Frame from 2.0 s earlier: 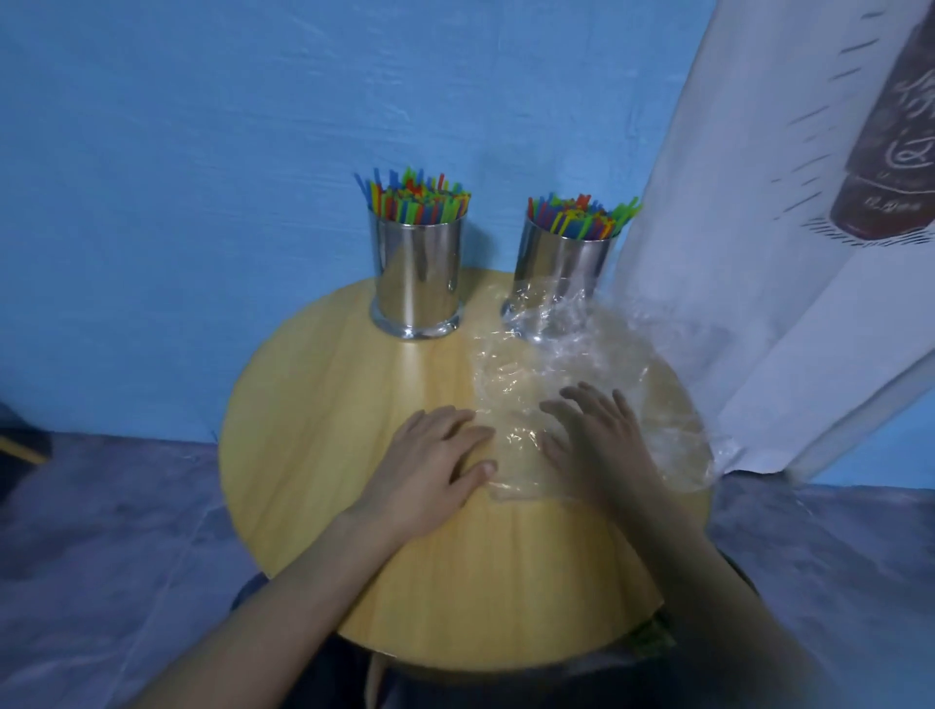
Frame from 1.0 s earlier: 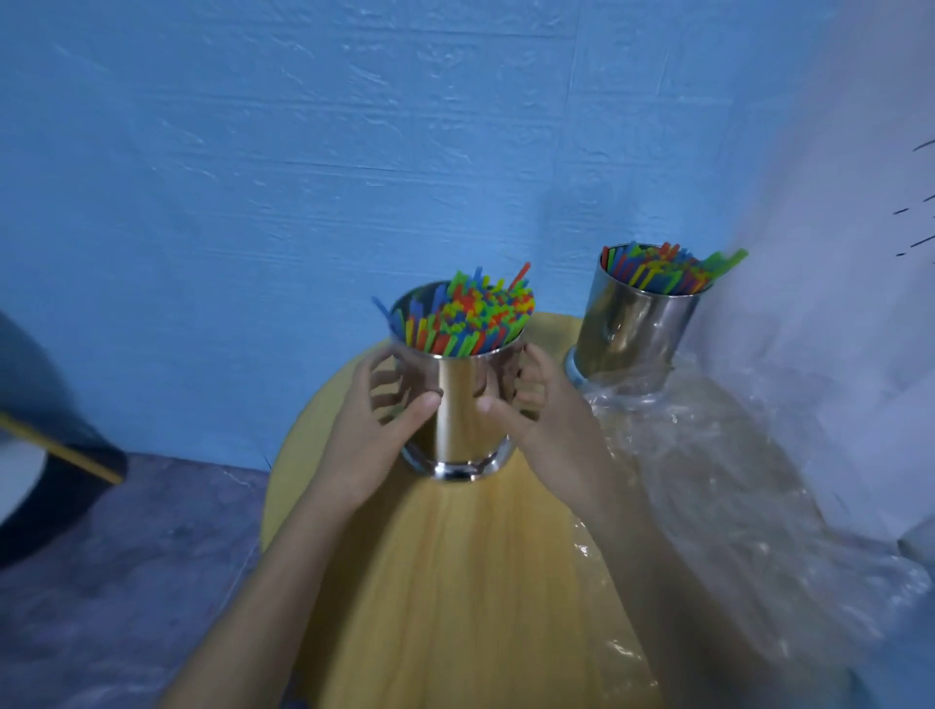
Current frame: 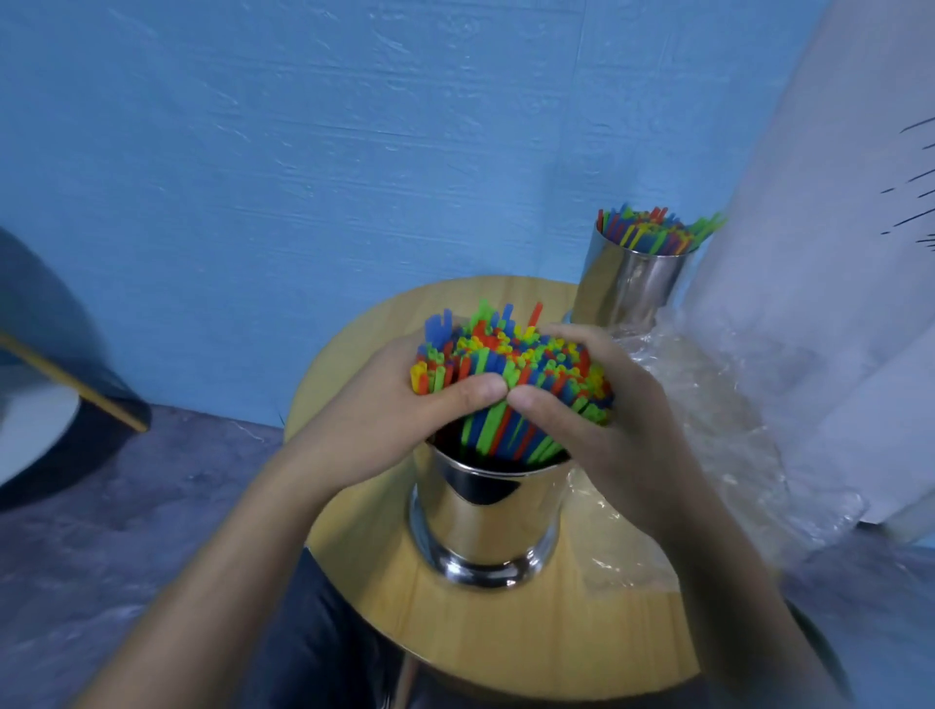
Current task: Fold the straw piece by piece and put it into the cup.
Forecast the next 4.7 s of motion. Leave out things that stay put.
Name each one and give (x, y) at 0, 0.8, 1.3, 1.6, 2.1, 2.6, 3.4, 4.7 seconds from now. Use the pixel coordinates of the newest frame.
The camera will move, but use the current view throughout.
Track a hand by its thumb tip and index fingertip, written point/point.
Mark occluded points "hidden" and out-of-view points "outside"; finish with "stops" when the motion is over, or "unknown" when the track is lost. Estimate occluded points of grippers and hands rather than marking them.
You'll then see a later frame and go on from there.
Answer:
green straw: hidden hidden hidden hidden hidden hidden (491, 294) (550, 263)
left hand: (505, 379)/(513, 345) (499, 376)/(500, 309) (509, 370)/(513, 331) (504, 376)/(483, 295) (484, 354)/(493, 342) (512, 348)/(512, 342) (486, 248)/(490, 240) (403, 254)/(395, 271)
right hand: (519, 394)/(530, 337) (570, 404)/(602, 346) (569, 383)/(570, 356) (583, 364)/(587, 340) (561, 366)/(545, 334) (579, 324)/(546, 330) (571, 337)/(539, 329) (650, 275)/(641, 255)

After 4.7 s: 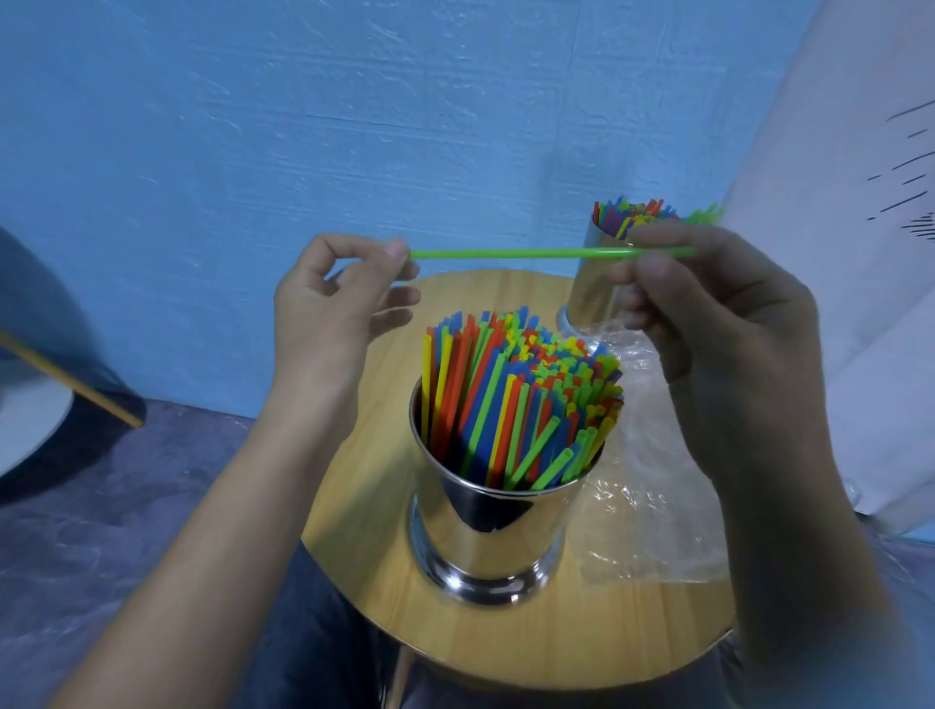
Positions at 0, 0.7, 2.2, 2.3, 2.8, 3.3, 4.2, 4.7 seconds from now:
green straw: (544, 253) (531, 367) hidden hidden hidden hidden hidden hidden
pair of blue straws: hidden hidden hidden hidden (419, 223) (565, 249) (569, 352) hidden
left hand: (396, 244)/(388, 261) (471, 331)/(479, 335) (517, 328)/(520, 330) (515, 315)/(520, 319) (295, 93)/(314, 94) (416, 260)/(420, 275) (497, 314)/(508, 311) (506, 323)/(510, 319)
right hand: (645, 264)/(635, 244) (580, 298)/(546, 293) (558, 325)/(538, 334) (558, 326)/(537, 336) (548, 322)/(531, 282) (654, 244)/(636, 225) (559, 341)/(555, 292) (563, 343)/(536, 344)

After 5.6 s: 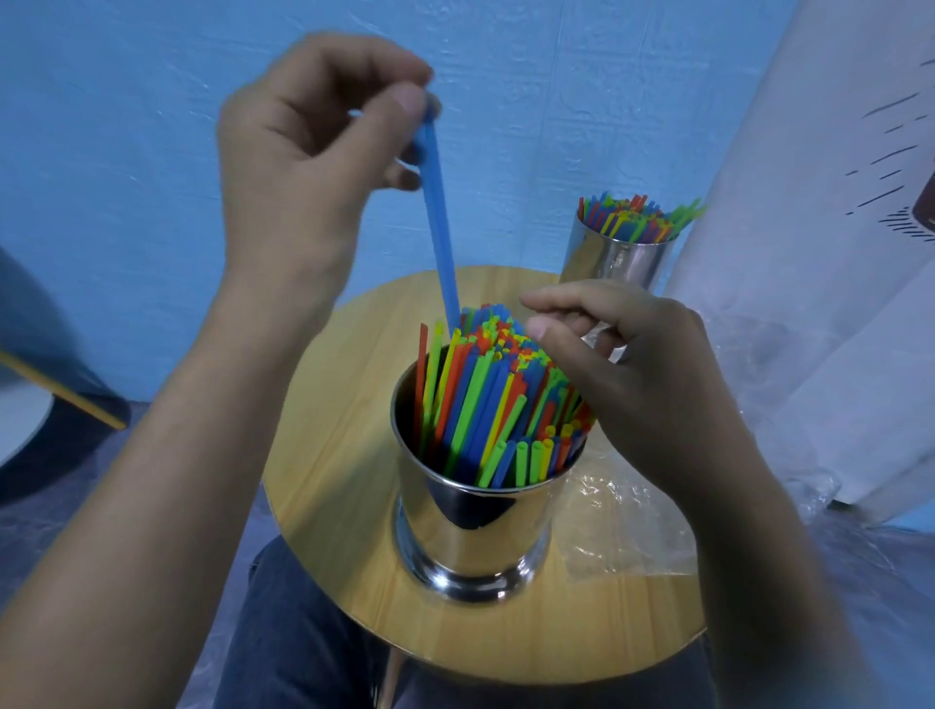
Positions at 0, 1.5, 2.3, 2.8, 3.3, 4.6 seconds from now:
pair of blue straws: (440, 227) (535, 245) (511, 429) hidden hidden hidden
red straw: hidden hidden hidden (417, 390) (411, 296) hidden
left hand: (407, 110)/(416, 94) (354, 276)/(361, 263) (433, 372)/(446, 361) (432, 342)/(434, 312) (331, 215)/(318, 189) (448, 349)/(461, 340)
right hand: (543, 313)/(521, 301) (622, 225)/(605, 223) (513, 368)/(503, 350) (542, 352)/(515, 361) (501, 383)/(491, 363) (537, 361)/(510, 372)

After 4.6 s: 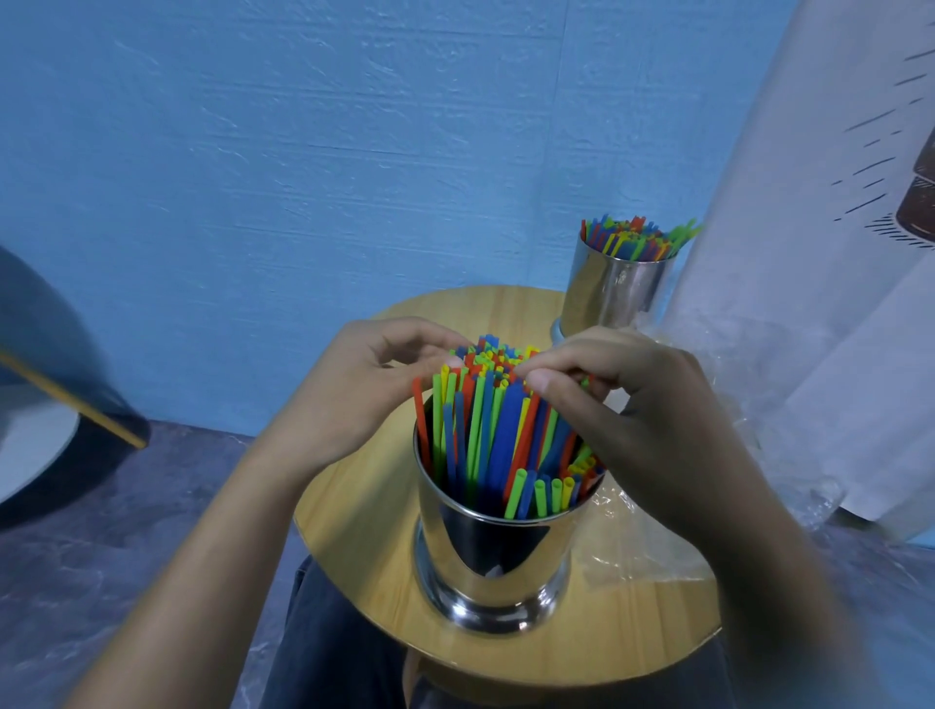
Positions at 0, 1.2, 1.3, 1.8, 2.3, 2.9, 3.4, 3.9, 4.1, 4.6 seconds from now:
blue straw: hidden (474, 297) (487, 301) (598, 347) (543, 411) hidden hidden hidden hidden hidden
yellow straw: hidden hidden hidden hidden hidden (456, 369) (386, 284) (609, 295) (674, 322) (539, 442)
left hand: (461, 360)/(473, 352) (339, 267)/(344, 275) (351, 279)/(358, 287) (431, 368)/(453, 349) (453, 358)/(468, 364) (461, 348)/(458, 356) (294, 206)/(300, 206) (451, 321)/(452, 328) (471, 314)/(489, 310) (491, 343)/(511, 350)
right hand: (542, 368)/(518, 379) (550, 336)/(592, 316) (576, 324)/(590, 307) (707, 268)/(691, 286) (541, 378)/(550, 351) (542, 381)/(520, 386) (548, 368)/(518, 345) (684, 286)/(668, 280) (764, 268)/(738, 283) (559, 381)/(552, 393)

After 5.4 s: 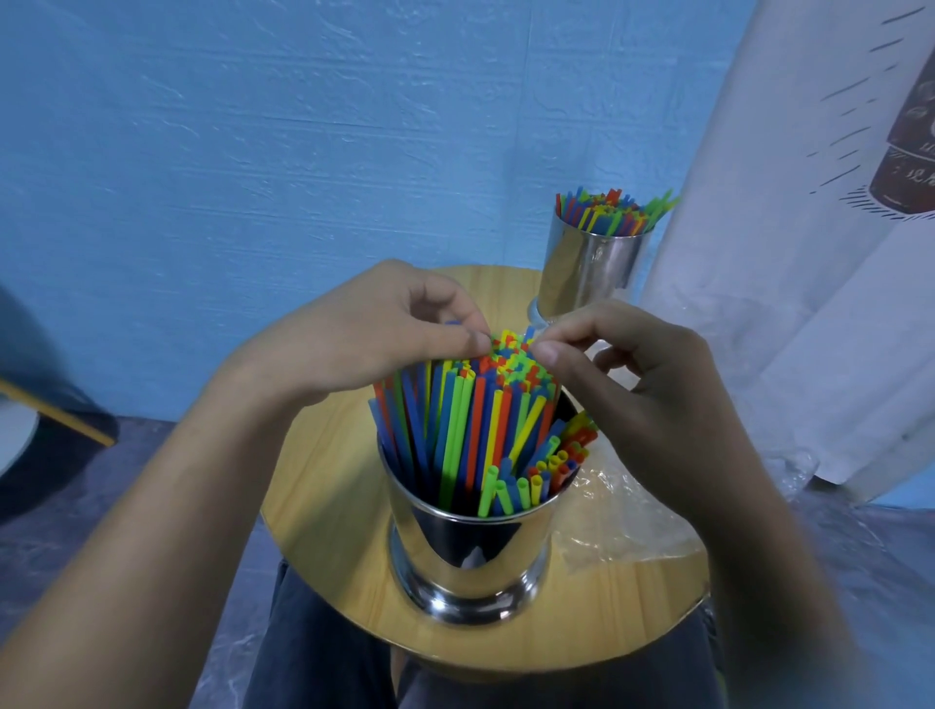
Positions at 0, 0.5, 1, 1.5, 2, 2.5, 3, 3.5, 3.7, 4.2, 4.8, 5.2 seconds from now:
green straw: hidden hidden (469, 326) (391, 226) (436, 267) (562, 364) (489, 441) hidden hidden hidden hidden hidden
green straw: hidden hidden hidden hidden hidden hidden hidden hidden hidden hidden (445, 325) (335, 212)
left hand: (485, 340)/(488, 347) (485, 306)/(478, 312) (498, 277)/(484, 289) (282, 61)/(289, 98) (277, 194)/(287, 218) (458, 357)/(446, 347) (454, 348)/(458, 345) (474, 341)/(464, 347) (465, 340)/(468, 343) (466, 336)/(470, 331) (454, 276)/(450, 274) (211, 114)/(207, 81)
right hand: (552, 335)/(538, 351) (547, 334)/(533, 349) (541, 332)/(527, 349) (537, 335)/(525, 279) (574, 317)/(567, 285) (626, 283)/(613, 292) (518, 371)/(497, 369) (522, 364)/(496, 368) (525, 367)/(500, 371) (527, 365)/(503, 368) (524, 363)/(501, 367) (524, 356)/(501, 310)

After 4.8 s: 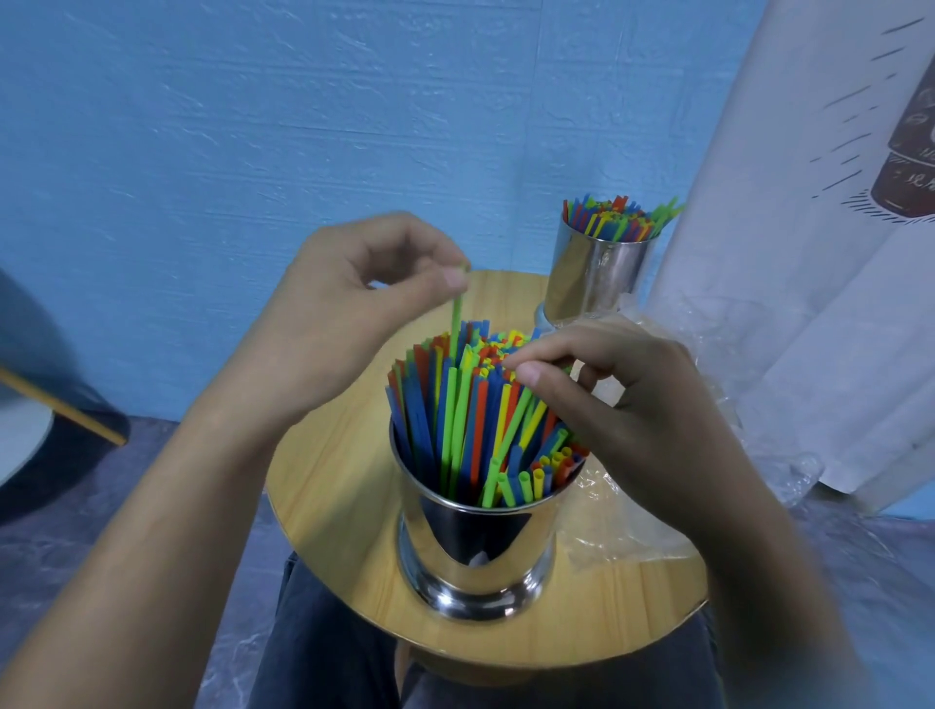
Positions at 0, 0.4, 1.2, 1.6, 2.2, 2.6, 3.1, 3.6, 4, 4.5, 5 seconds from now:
green straw: (456, 325) (353, 216) (599, 286) (551, 399) hidden hidden hidden hidden hidden hidden hidden
left hand: (465, 278)/(461, 276) (242, 125)/(238, 94) (435, 313)/(455, 310) (457, 330)/(474, 329) (467, 344)/(478, 351) (462, 330)/(474, 349) (460, 365)/(474, 360) (469, 359)/(479, 358) (484, 382)/(501, 378) (490, 386)/(484, 374) (502, 388)/(511, 373)
right hand: (532, 362)/(509, 366) (532, 355)/(510, 311) (777, 226)/(748, 239) (592, 316)/(577, 336) (534, 376)/(522, 382) (530, 377)/(516, 376) (534, 375)/(518, 378) (535, 367)/(517, 378) stops

